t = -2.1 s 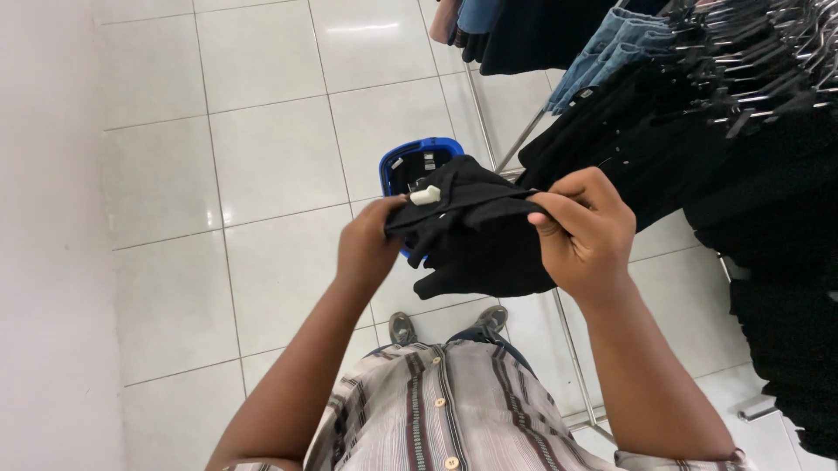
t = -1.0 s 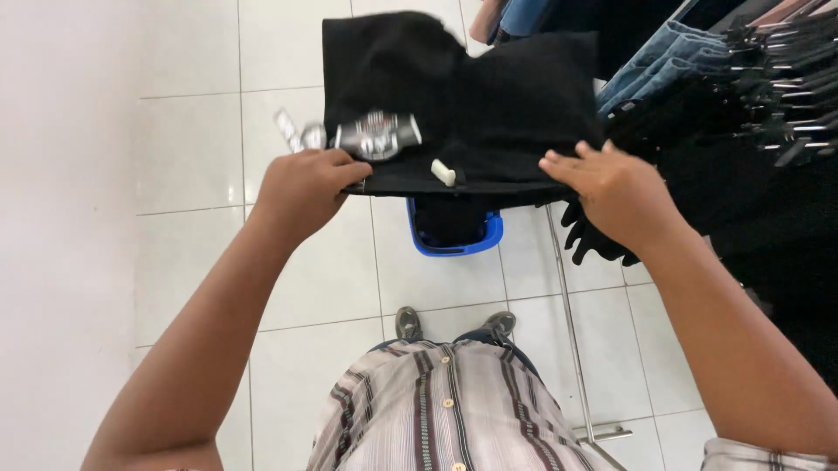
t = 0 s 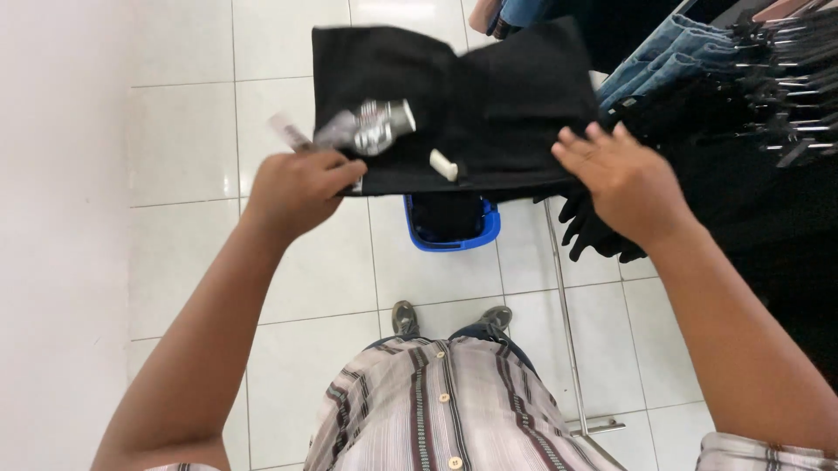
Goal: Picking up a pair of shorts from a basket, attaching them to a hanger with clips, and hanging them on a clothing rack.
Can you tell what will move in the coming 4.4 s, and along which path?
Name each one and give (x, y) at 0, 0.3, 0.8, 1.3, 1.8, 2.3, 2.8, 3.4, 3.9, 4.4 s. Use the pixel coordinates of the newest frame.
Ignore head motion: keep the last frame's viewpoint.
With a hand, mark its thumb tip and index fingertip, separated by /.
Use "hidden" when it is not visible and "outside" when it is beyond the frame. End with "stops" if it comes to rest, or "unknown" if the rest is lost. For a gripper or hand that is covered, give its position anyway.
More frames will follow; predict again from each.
black shorts: (456, 118) (446, 221) (463, 174) (449, 194) (469, 228) (597, 222) (689, 237) (681, 217) (692, 216) (689, 212)
left hand: (325, 179)/(355, 172) (345, 199)/(364, 187) (321, 121)/(351, 109) (341, 190)/(376, 178) (365, 181)/(355, 188) (490, 171)/(490, 164) (654, 214)/(674, 216) (648, 196)/(666, 194) (658, 191)/(674, 191) (658, 191)/(674, 191)
right hand: (597, 166)/(555, 146) (569, 209)/(541, 205) (630, 116)/(600, 75) (595, 204)/(553, 183) (618, 230)/(592, 215) (743, 292)/(715, 263) (828, 216)/(833, 191) (760, 177)/(797, 134) (768, 177)/(787, 138) (796, 172)/(816, 139)

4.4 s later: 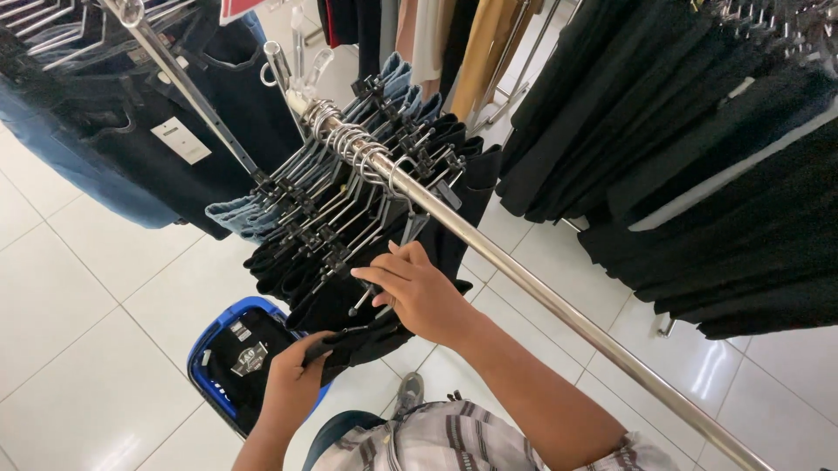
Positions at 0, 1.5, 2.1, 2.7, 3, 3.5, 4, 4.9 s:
black shorts: (367, 343) outside outside outside outside outside outside outside
metal hanger with black clips: (409, 242) outside outside outside outside outside outside outside
left hand: (321, 354)/(338, 337) outside outside outside outside outside outside outside
right hand: (381, 288)/(355, 271) outside outside outside outside outside outside outside

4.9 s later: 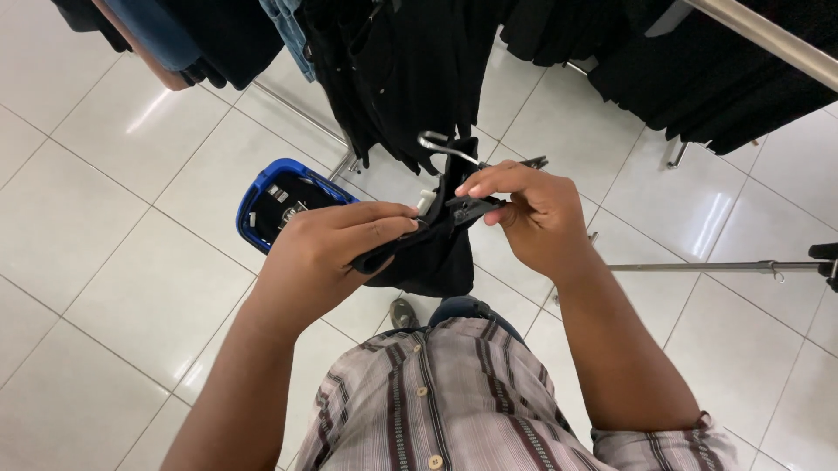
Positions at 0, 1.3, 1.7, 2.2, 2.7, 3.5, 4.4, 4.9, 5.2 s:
black shorts: (429, 251) (419, 244) (422, 265) (412, 282) (388, 239) (393, 230) (385, 264) (402, 260) (405, 259)
metal hanger with black clips: (498, 183) (440, 198) (447, 219) (429, 246) (437, 202) (438, 197) (421, 219) (449, 216) (436, 225)
left hand: (400, 248)/(420, 223) (394, 236)/(416, 211) (363, 285)/(378, 270) (362, 301)/(376, 282) (292, 226)/(306, 210) (310, 227)/(296, 184) (368, 230)/(385, 213) (372, 229)/(388, 221) (384, 227)/(398, 220)
right hand: (479, 216)/(471, 194) (457, 233)/(450, 150) (477, 247)/(448, 173) (446, 234)/(424, 226) (485, 197)/(478, 187) (503, 199)/(497, 190) (428, 229)/(428, 197) (453, 214)/(455, 193) (439, 225)/(440, 205)

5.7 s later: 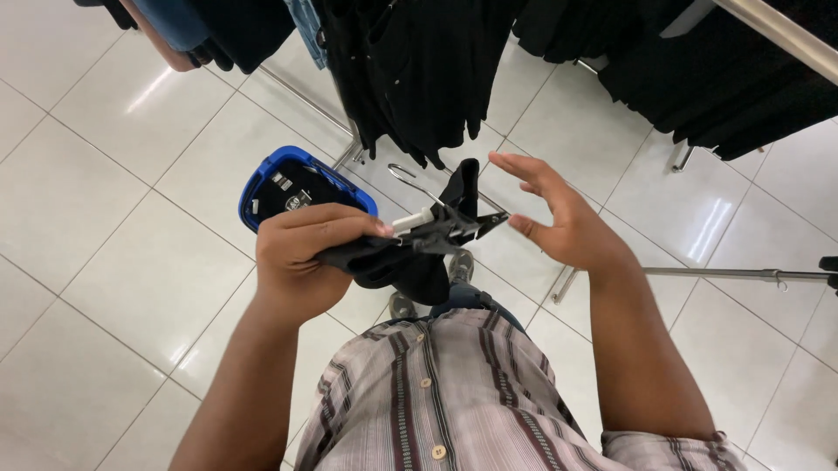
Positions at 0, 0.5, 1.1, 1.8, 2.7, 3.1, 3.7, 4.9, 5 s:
black shorts: (416, 262) (389, 250) (377, 233) (384, 235) (409, 236) (369, 260) (370, 261) (397, 272) (399, 274)
metal hanger with black clips: (452, 230) (424, 217) (416, 192) (423, 201) (385, 237) (382, 243) (383, 249) (401, 264) (402, 266)
left hand: (379, 229)/(388, 236) (313, 202)/(313, 209) (259, 185)/(255, 183) (270, 176)/(265, 175) (428, 243)/(435, 235) (430, 247)/(438, 237) (435, 257)/(439, 243) (449, 271)/(457, 270) (450, 275)/(459, 274)
right hand: (504, 217)/(502, 152) (474, 229)/(469, 214) (499, 215)/(486, 198) (490, 222)/(493, 211) (442, 243)/(453, 241) (461, 244)/(472, 246) (470, 242)/(487, 251) (493, 248)/(514, 254) (498, 247)/(517, 254)

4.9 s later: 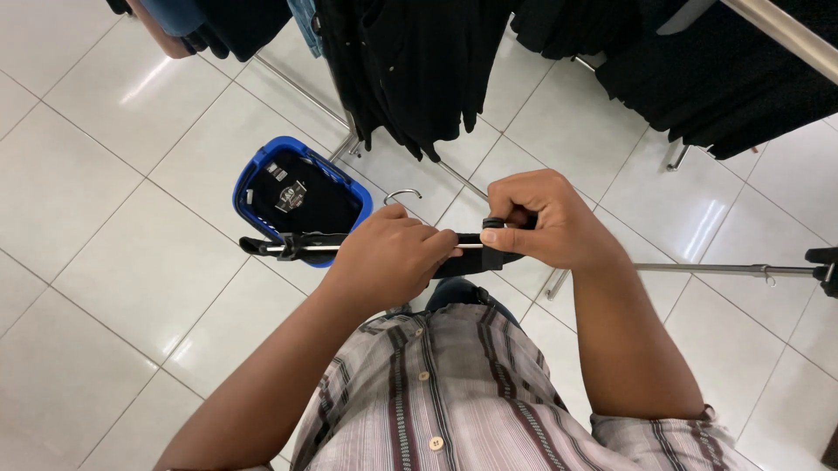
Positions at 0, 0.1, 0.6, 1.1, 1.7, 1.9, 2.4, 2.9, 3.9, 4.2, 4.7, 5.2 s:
black shorts: (386, 254) (388, 256) (459, 244) (476, 230) (422, 220) (418, 222) (428, 232) (433, 237) (456, 229) (452, 229) (456, 234) (461, 236)
metal hanger with black clips: (390, 246) (392, 248) (396, 235) (395, 219) (360, 207) (358, 207) (363, 209) (372, 219) (376, 202) (375, 198) (372, 192) (374, 211)
left hand: (438, 255)/(447, 254) (440, 259)/(448, 258) (465, 266)/(457, 217) (439, 224)/(450, 206) (404, 202)/(414, 187) (400, 202)/(408, 191) (422, 219)/(411, 201) (416, 218)/(421, 203) (397, 177)/(404, 121) (411, 193)/(389, 162) (397, 186)/(369, 158) (423, 203)/(412, 167)
right hand: (482, 230)/(503, 236) (487, 229)/(506, 236) (533, 161)/(495, 198) (533, 180)/(525, 190) (461, 185)/(459, 188) (438, 180)/(445, 172) (432, 179)/(443, 188) (439, 194)/(458, 198) (484, 185)/(486, 188) (485, 186)/(487, 189) (481, 188)/(482, 190) (479, 182)/(479, 184)

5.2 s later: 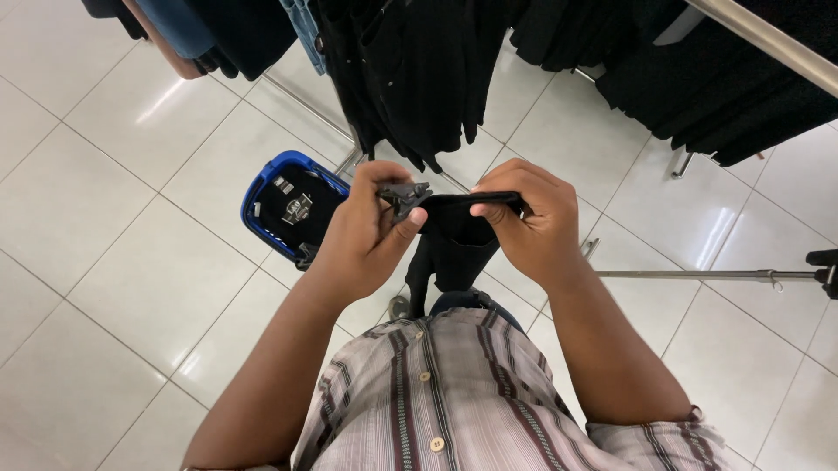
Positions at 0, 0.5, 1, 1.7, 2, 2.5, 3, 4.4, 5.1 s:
black shorts: (453, 242) (463, 235) (466, 230) (469, 244) (466, 249) (467, 241) (437, 203) (349, 244) (368, 228)
metal hanger with black clips: (369, 220) (378, 217) (392, 203) (405, 199) (406, 203) (410, 204) (417, 163) (426, 192) (429, 176)
left hand: (416, 211)/(405, 177) (420, 211)/(417, 185) (416, 199)/(424, 178) (437, 193)/(441, 173) (447, 218)/(451, 172) (379, 233)/(350, 179) (283, 186)/(290, 189) (380, 190)/(392, 194) (364, 160)/(378, 174)
right hand: (468, 190)/(469, 192) (474, 185)/(475, 187) (491, 192)/(483, 210) (468, 182)/(467, 201) (467, 184)/(477, 198) (509, 176)/(524, 197) (601, 144)/(626, 150) (424, 196)/(416, 171) (458, 180)/(439, 188)

